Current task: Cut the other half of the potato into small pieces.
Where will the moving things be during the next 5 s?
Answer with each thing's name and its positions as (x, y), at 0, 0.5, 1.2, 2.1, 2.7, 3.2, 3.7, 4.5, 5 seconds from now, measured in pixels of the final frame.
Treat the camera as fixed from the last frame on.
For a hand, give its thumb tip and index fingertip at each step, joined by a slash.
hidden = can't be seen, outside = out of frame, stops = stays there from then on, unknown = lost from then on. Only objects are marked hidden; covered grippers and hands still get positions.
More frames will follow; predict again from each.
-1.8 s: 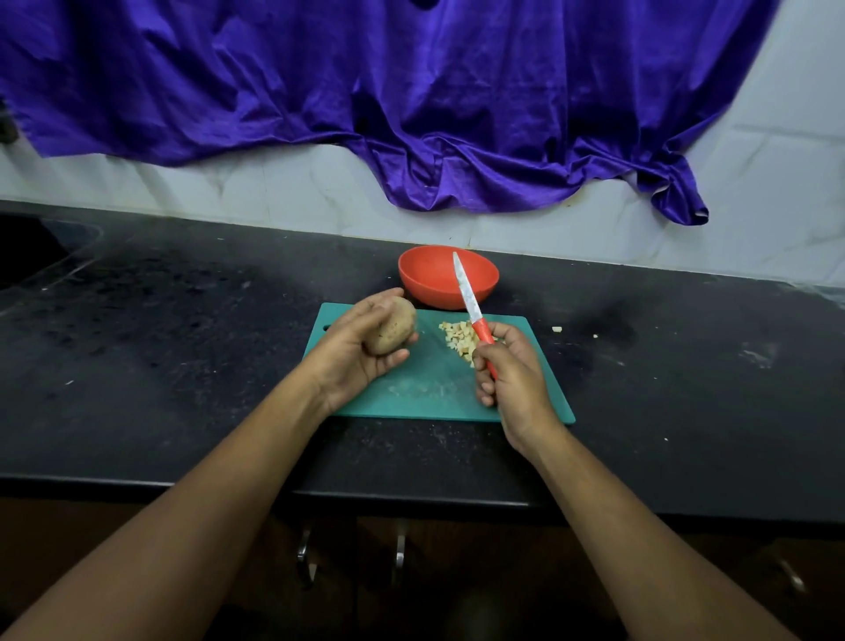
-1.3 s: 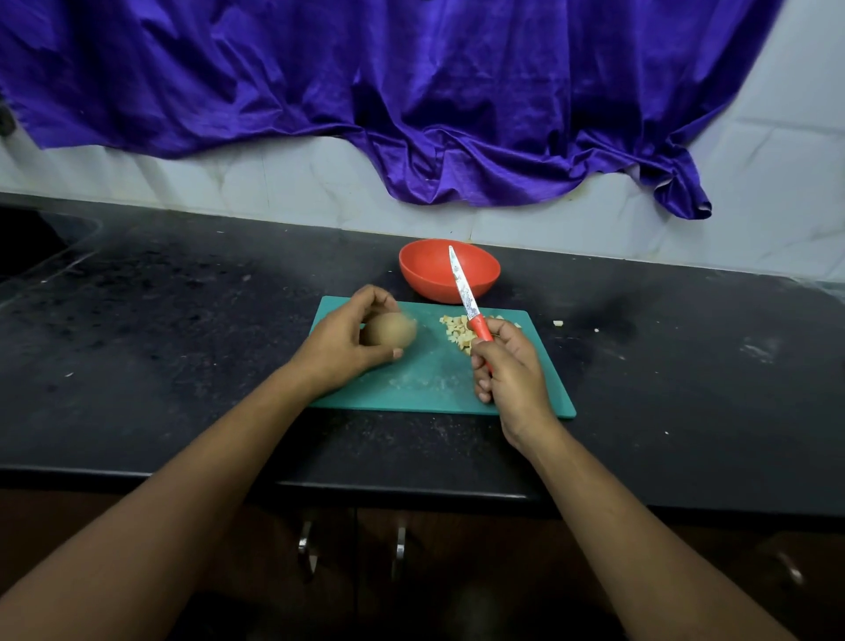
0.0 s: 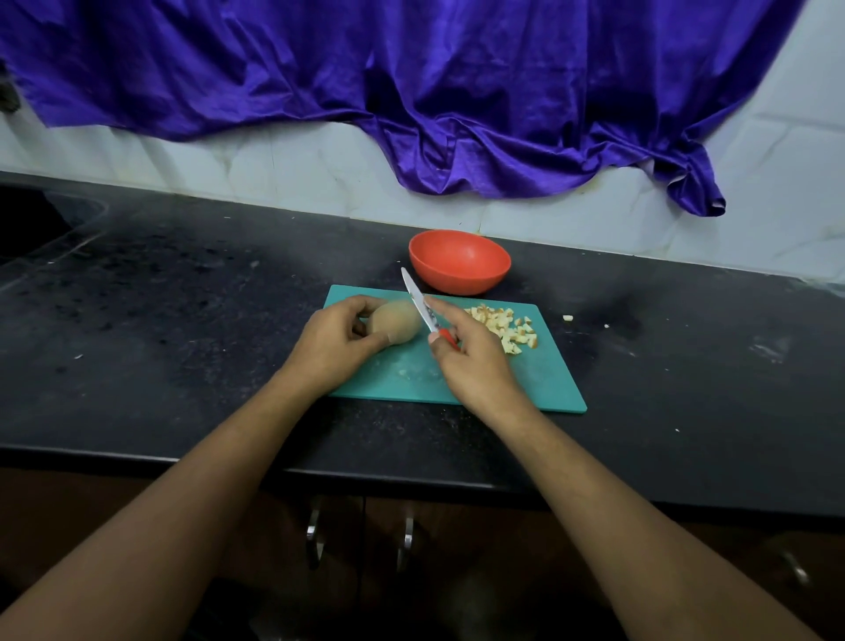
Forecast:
knife with orange handle: (430, 321) (408, 334) (420, 322) (416, 335) (379, 314) (308, 322) (345, 308) (439, 307) (455, 276)
potato: (395, 321) (390, 320) (389, 320) (386, 316) (359, 308) (359, 308) (359, 308) (379, 311) (410, 299)
left hand: (396, 333)/(389, 306) (397, 337)/(387, 311) (392, 328)/(388, 306) (390, 331)/(383, 291) (356, 315)/(341, 287) (272, 289)/(270, 310) (267, 321)/(259, 313) (393, 322)/(387, 280) (408, 293)/(420, 282)
right hand: (433, 333)/(425, 294) (417, 343)/(402, 306) (428, 335)/(415, 302) (424, 342)/(411, 309) (388, 327)/(369, 298) (316, 330)/(304, 316) (352, 318)/(342, 301) (439, 321)/(437, 311) (436, 283)/(430, 298)

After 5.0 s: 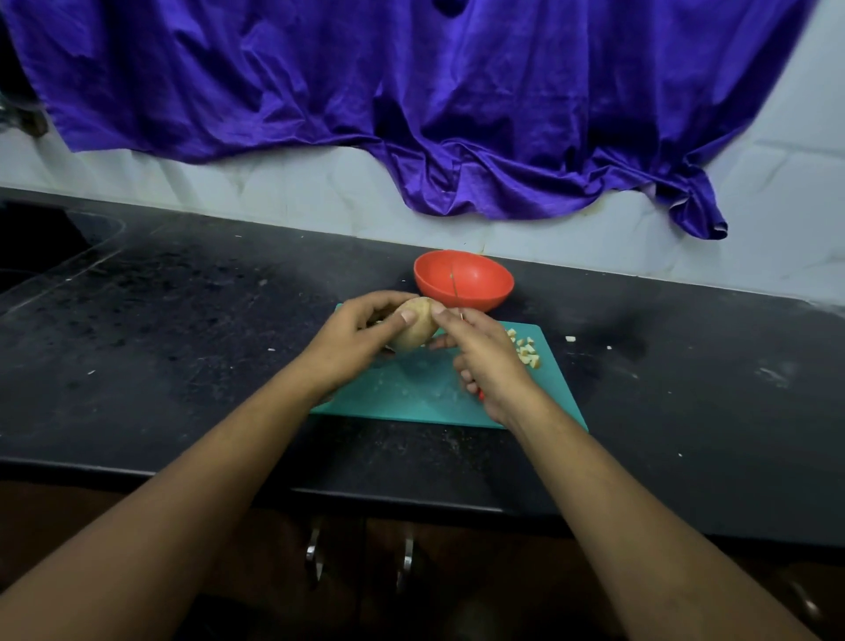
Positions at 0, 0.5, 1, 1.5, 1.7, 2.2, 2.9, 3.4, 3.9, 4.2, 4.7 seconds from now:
knife with orange handle: (457, 299) (425, 291) (438, 317) (459, 329) (442, 331) (441, 327) (427, 329) (409, 323) (396, 320) (401, 320) (408, 334)
potato: (412, 324) (380, 333) (374, 333) (401, 349) (400, 349) (401, 347) (397, 344) stops
left hand: (411, 315)/(423, 304) (381, 317)/(400, 313) (390, 348)/(388, 310) (412, 360)/(404, 331) (411, 363)/(398, 327) (413, 361)/(401, 322) (415, 359)/(392, 331) (407, 360)/(390, 331) (397, 357)/(395, 334) (405, 363)/(397, 331) (402, 356)/(394, 328)
right hand: (438, 305)/(432, 319) (415, 301)/(403, 324) (439, 328)/(436, 341) (474, 343)/(456, 320) (454, 339)/(438, 312) (453, 334)/(439, 316) (440, 340)/(420, 326) (421, 338)/(415, 327) (408, 347)/(406, 337) (415, 357)/(411, 339) (414, 357)/(414, 346)

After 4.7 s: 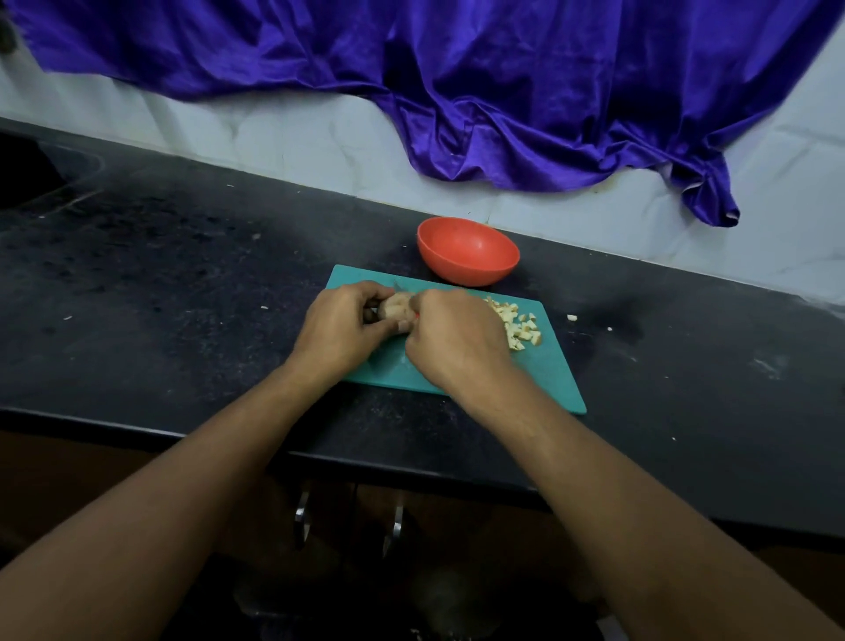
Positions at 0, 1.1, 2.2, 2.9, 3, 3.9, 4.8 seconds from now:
knife with orange handle: (412, 300) (462, 301) (491, 294) (469, 313) (465, 313) (444, 319) (433, 319)
potato: (399, 311) (464, 327) (437, 332) (426, 320) (426, 321) (425, 320) (413, 325)
left hand: (403, 322)/(395, 293) (397, 288)/(382, 261) (445, 329)/(448, 310) (432, 323)/(426, 298) (431, 324)/(426, 299) (427, 325)/(426, 303) (419, 330)/(413, 306)
right hand: (417, 325)/(417, 313) (473, 316)/(468, 299) (499, 308)/(492, 290) (479, 319)/(464, 302) (472, 314)/(457, 303) (453, 340)/(444, 328) (437, 318)/(432, 332)

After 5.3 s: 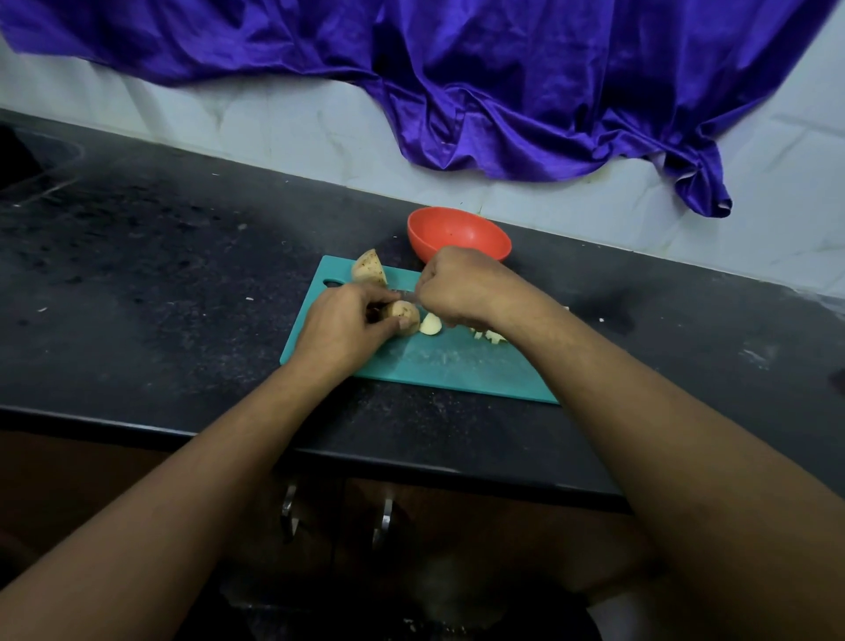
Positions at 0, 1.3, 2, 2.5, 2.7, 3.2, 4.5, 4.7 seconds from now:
knife with orange handle: (409, 296) (437, 347) (433, 302) (416, 295) (421, 316) (426, 341) (409, 311) (406, 326)
right hand: (435, 296)/(427, 309) (441, 349)/(426, 327) (454, 309)/(435, 306) (438, 290)/(432, 300) (422, 324)/(419, 314) (436, 367)/(422, 324) (404, 317)/(405, 306) (410, 341)/(404, 304)

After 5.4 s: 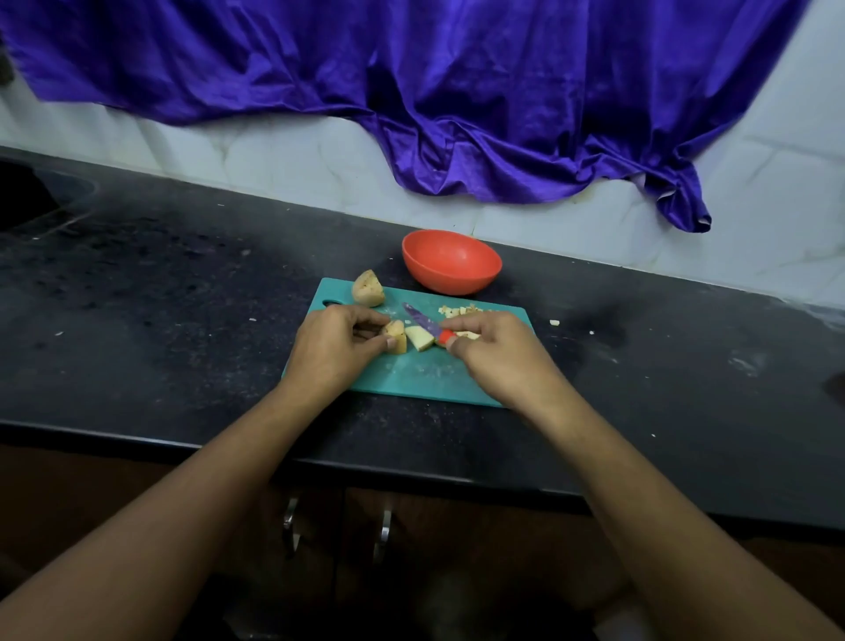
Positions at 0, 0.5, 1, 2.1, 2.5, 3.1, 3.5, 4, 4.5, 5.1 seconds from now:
knife with orange handle: (434, 329) (415, 322) hidden (418, 319) (406, 329) (416, 347) (422, 358) (412, 328) (400, 328) (411, 359)
right hand: (450, 335)/(435, 328) (425, 328)/(412, 325) (403, 350)/(405, 340) (433, 323)/(414, 307) (420, 336)/(408, 322) (404, 358)/(398, 324) (428, 365)/(416, 341) (430, 331)/(409, 313) (412, 348)/(406, 331) (417, 363)/(405, 331)

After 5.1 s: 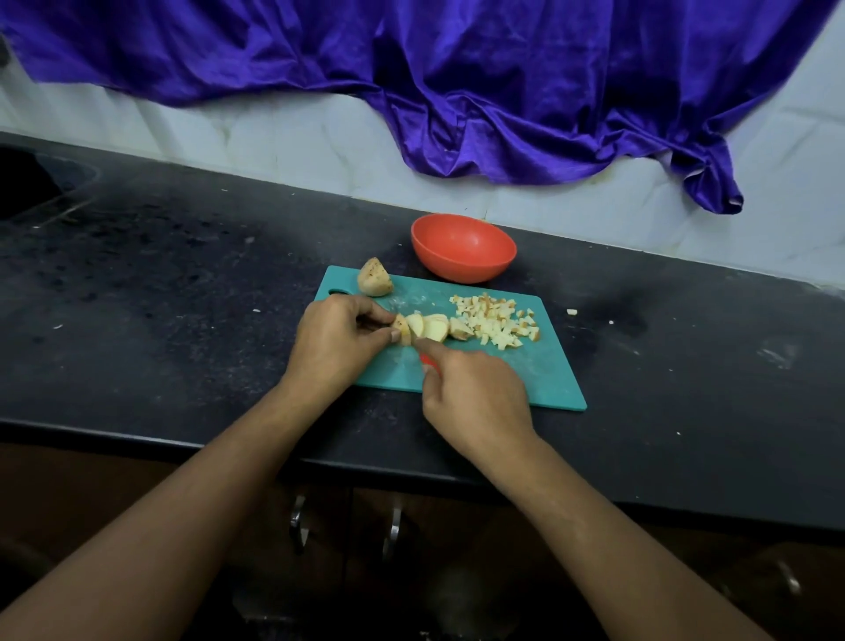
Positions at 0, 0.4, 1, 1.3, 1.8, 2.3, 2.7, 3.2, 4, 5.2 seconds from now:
knife with orange handle: (421, 353) (443, 332) (408, 321) (408, 322) (406, 339) (435, 359) (446, 335) (446, 337) (480, 326) (515, 316)
left hand: (397, 332)/(392, 317) (397, 333)/(393, 318) (397, 333)/(394, 322) (397, 331)/(393, 320) (394, 331)/(393, 321) (399, 333)/(395, 318) (404, 333)/(402, 319) (392, 321)/(396, 317) (405, 334)/(399, 332) (457, 324)/(460, 297)
right hand: (427, 358)/(414, 323) (453, 341)/(441, 320) (425, 343)/(409, 309) (424, 349)/(409, 306) (418, 360)/(406, 310) (446, 361)/(432, 339) (461, 343)/(445, 329) (461, 342)/(448, 324) (487, 345)/(485, 312) (523, 336)/(526, 303)

